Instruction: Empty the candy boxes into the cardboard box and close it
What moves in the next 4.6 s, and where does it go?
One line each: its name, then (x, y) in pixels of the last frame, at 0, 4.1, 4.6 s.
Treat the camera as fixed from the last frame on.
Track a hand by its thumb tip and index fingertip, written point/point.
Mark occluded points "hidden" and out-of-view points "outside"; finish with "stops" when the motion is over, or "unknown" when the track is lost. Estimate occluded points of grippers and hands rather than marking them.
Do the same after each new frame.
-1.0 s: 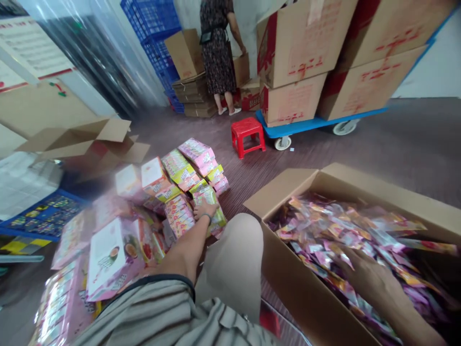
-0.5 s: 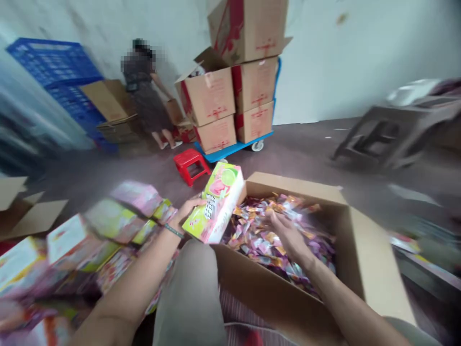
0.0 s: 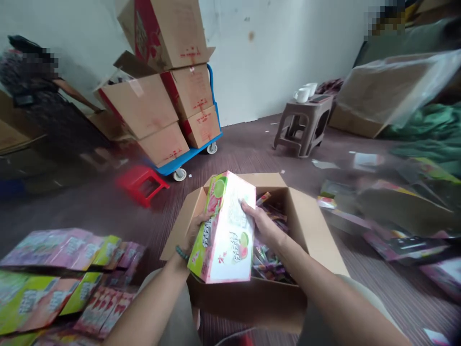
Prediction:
green and white candy box: (224, 229) hidden (400, 171)
orange and white candy box: (105, 310) (81, 270) (219, 226)
left hand: (215, 215)/(227, 213) (114, 268)/(114, 259) (204, 214)/(223, 212)
right hand: (238, 204)/(233, 206) (247, 198)/(252, 205) (238, 212)/(235, 206)

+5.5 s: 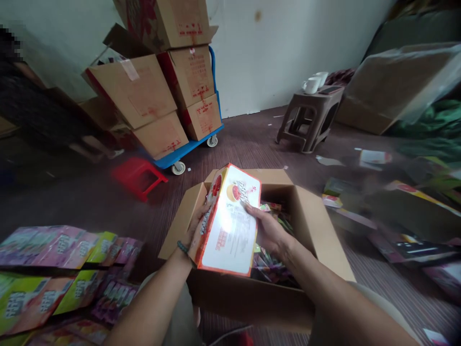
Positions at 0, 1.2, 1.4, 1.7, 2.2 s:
orange and white candy box: (229, 221) (237, 218) (235, 217) (226, 207) (235, 189)
left hand: (213, 205)/(219, 208) (205, 200)/(209, 195) (199, 200)/(204, 198) (202, 198)/(211, 198) (180, 183)/(198, 181)
right hand: (243, 208)/(237, 209) (276, 190)/(280, 200) (279, 191)/(280, 194) (242, 223)/(262, 191) (269, 194)/(279, 176)

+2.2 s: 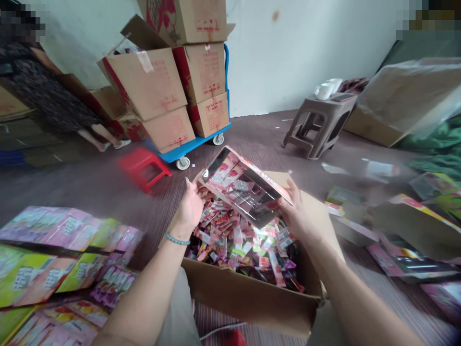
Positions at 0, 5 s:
orange and white candy box: (241, 186) outside
pink and yellow candy box: (45, 327) (233, 223)
left hand: (188, 176)/(205, 176) (209, 204)/(213, 202)
right hand: (275, 194)/(285, 178) (296, 178)/(288, 194)

